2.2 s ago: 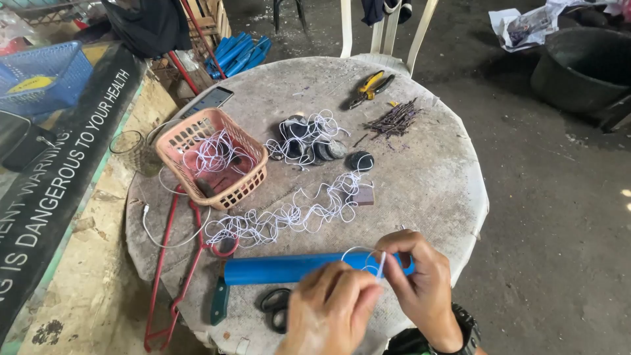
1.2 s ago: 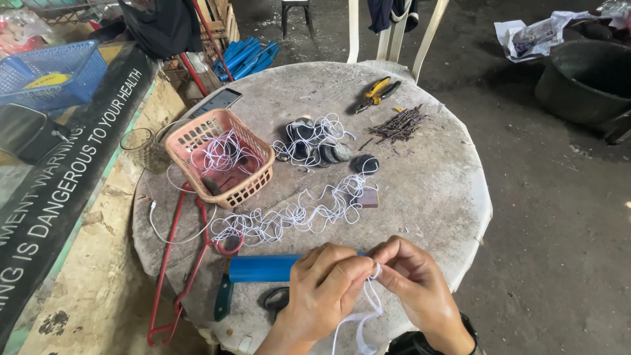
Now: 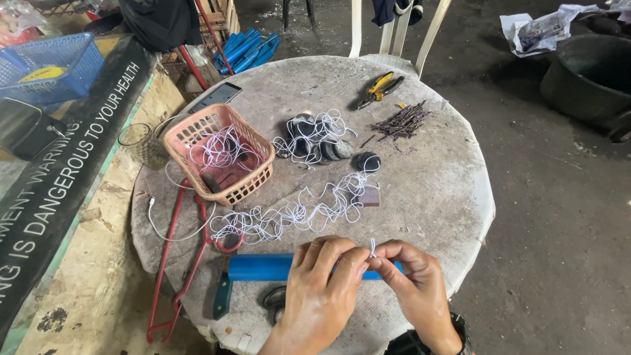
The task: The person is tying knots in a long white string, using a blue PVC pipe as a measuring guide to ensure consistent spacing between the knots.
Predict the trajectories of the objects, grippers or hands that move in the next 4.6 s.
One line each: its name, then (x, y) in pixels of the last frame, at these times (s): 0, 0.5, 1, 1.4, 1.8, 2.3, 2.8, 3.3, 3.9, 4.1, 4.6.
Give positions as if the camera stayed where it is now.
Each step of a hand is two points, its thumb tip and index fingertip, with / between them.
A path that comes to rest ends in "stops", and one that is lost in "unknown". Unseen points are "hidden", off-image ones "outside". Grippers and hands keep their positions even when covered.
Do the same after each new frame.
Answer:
white string: (373, 250) (367, 254) (373, 251) (362, 261) (354, 265) (348, 272) (343, 271) (340, 287) (371, 266) (388, 258) (336, 271)
left hand: (364, 259)/(364, 251) (358, 257)/(358, 256) (365, 257)/(363, 263) (359, 265)/(357, 265) (353, 257)/(351, 259) (337, 256)/(338, 259) (336, 259)/(336, 261) (340, 255)/(338, 258) (364, 281)/(371, 256) (326, 277)/(328, 277) (233, 280)/(235, 281)
right hand: (374, 261)/(370, 262) (371, 258)/(371, 263) (379, 251)/(376, 261) (373, 260)/(369, 268) (375, 262)/(360, 262) (367, 271)/(351, 275) (353, 283)/(357, 292) (345, 305)/(336, 292) (377, 270)/(367, 265) (448, 239)/(434, 240) (428, 267)/(426, 264)

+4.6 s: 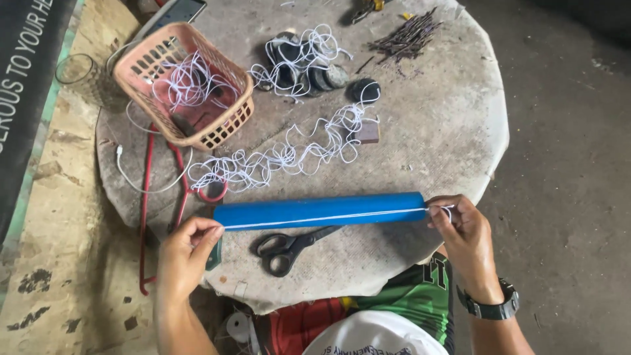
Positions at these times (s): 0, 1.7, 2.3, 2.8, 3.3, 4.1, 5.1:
white string: (330, 217) (292, 97) stops
white string: hidden (298, 152) (89, 83) outside outside (348, 195) (381, 184)
left hand: (219, 232)/(221, 232) (285, 137)/(282, 131) outside unknown
right hand: (433, 208)/(429, 204) (315, 151)/(300, 140) (318, 179)/(297, 153) (317, 173)/(302, 152) (320, 149)/(304, 142) (368, 173)/(344, 167) outside

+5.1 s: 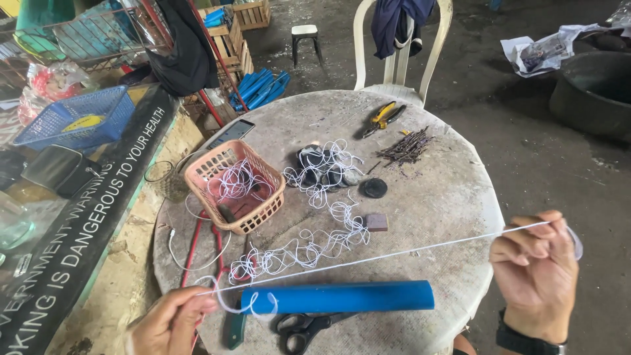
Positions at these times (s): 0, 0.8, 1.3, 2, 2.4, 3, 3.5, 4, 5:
white string: (380, 257) (366, 325) (367, 321) (355, 294) (357, 285) (364, 288) (365, 306) (361, 304) (355, 274)
left hand: (200, 297)/(209, 289) (355, 299)/(355, 269) (360, 316)/(355, 262) (352, 298)/(337, 246) (355, 297)/(343, 299) (369, 303)/(350, 303) (365, 302)/(356, 309) (363, 309)/(357, 309) (247, 304)/(254, 306)
right hand: (553, 222)/(556, 216) (366, 301)/(352, 299) (362, 298)/(349, 291) (359, 307)/(353, 300) (357, 303)/(353, 293) (369, 297)/(361, 293) (366, 301)/(358, 296) (366, 303)/(358, 299) (441, 251)/(434, 250)

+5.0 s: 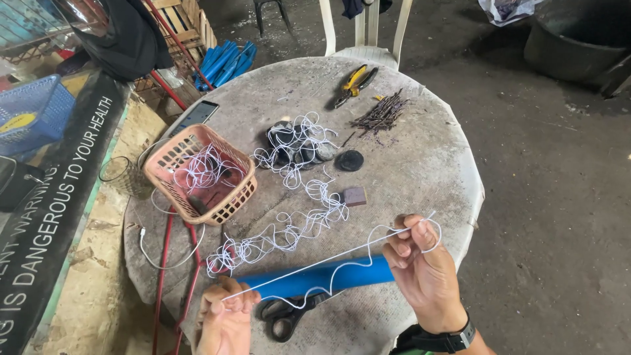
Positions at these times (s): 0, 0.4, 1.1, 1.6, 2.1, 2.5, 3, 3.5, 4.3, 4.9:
white string: (330, 260) (328, 261) (338, 264) (333, 271) (368, 287) (363, 279) (332, 285) (319, 279) (319, 284) (298, 291)
left hand: (219, 305)/(227, 306) (201, 307)/(213, 315) (219, 299)/(226, 298) (203, 297)/(202, 298) (375, 320)/(359, 260) (297, 303)/(299, 302) (220, 306)/(230, 313) (200, 307)/(206, 307) (212, 296)/(214, 297) (183, 304)/(182, 303)
right hand: (417, 226)/(409, 225) (426, 226)/(416, 226) (449, 217)/(435, 214) (441, 227)/(426, 231) (380, 284)/(366, 286) (461, 248)/(447, 246) (439, 256)/(428, 258) (440, 251)/(430, 251) (430, 258)/(421, 257) (417, 283)/(410, 275)

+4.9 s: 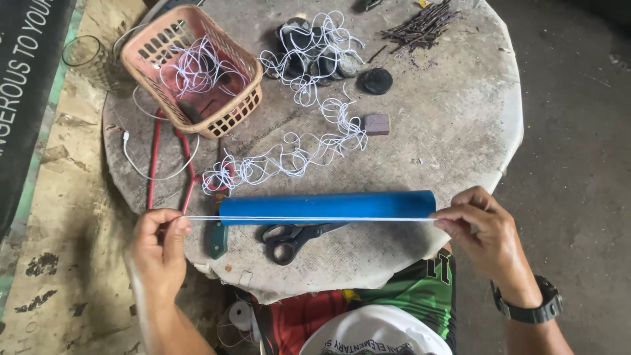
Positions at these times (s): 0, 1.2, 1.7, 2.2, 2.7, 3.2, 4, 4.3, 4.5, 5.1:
white string: (311, 219) (331, 208) (326, 210) (329, 209) (359, 207) (397, 231) (400, 211) (389, 206) (382, 248) (377, 240)
left hand: (181, 218)/(178, 217) (216, 213)/(217, 215) (212, 211)/(213, 215) (212, 212)/(214, 215) (203, 213)/(199, 212) (395, 234)/(386, 231) (384, 224)/(374, 228) (374, 224)/(380, 192) (390, 224)/(404, 208) (377, 225)/(369, 223)
right hand: (442, 225)/(436, 216) (449, 205)/(444, 204) (443, 210)/(440, 210) (444, 209)/(440, 208) (452, 212)/(448, 215) (406, 234)/(402, 230) (390, 228)/(386, 223) (392, 223)/(386, 230) (389, 233)/(387, 235) (386, 232)/(387, 230)

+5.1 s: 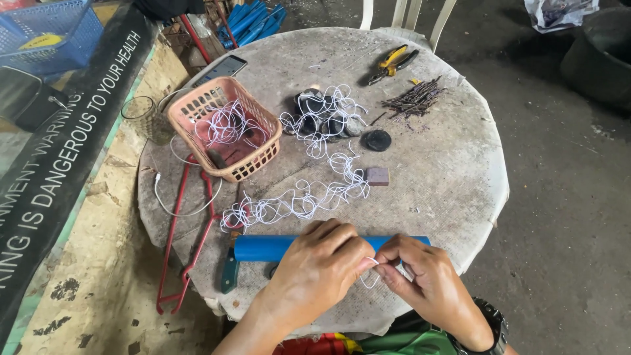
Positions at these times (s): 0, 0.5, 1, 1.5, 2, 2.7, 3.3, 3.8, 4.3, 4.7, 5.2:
white string: (371, 272) (381, 242) (337, 264) (327, 285) (329, 295) (378, 243) (381, 244) (374, 239) stops
left hand: (371, 258)/(364, 256) (377, 262)/(370, 271) (380, 294)/(375, 303) (379, 260)/(382, 260) (374, 245)/(387, 250) (373, 245)/(367, 247) (365, 251)/(374, 242) (368, 240)/(362, 247) (369, 252)/(366, 256) (368, 246)/(362, 246) (367, 243)/(360, 244)
right hand: (379, 266)/(380, 265) (393, 235)/(387, 241) (385, 298)/(377, 293) (396, 259)/(394, 264) (389, 247)/(391, 248) (385, 243)/(393, 230) (386, 249)/(392, 223) (381, 247)/(382, 238) (382, 247)/(386, 244) (380, 246)/(375, 238) (388, 241)/(373, 240)

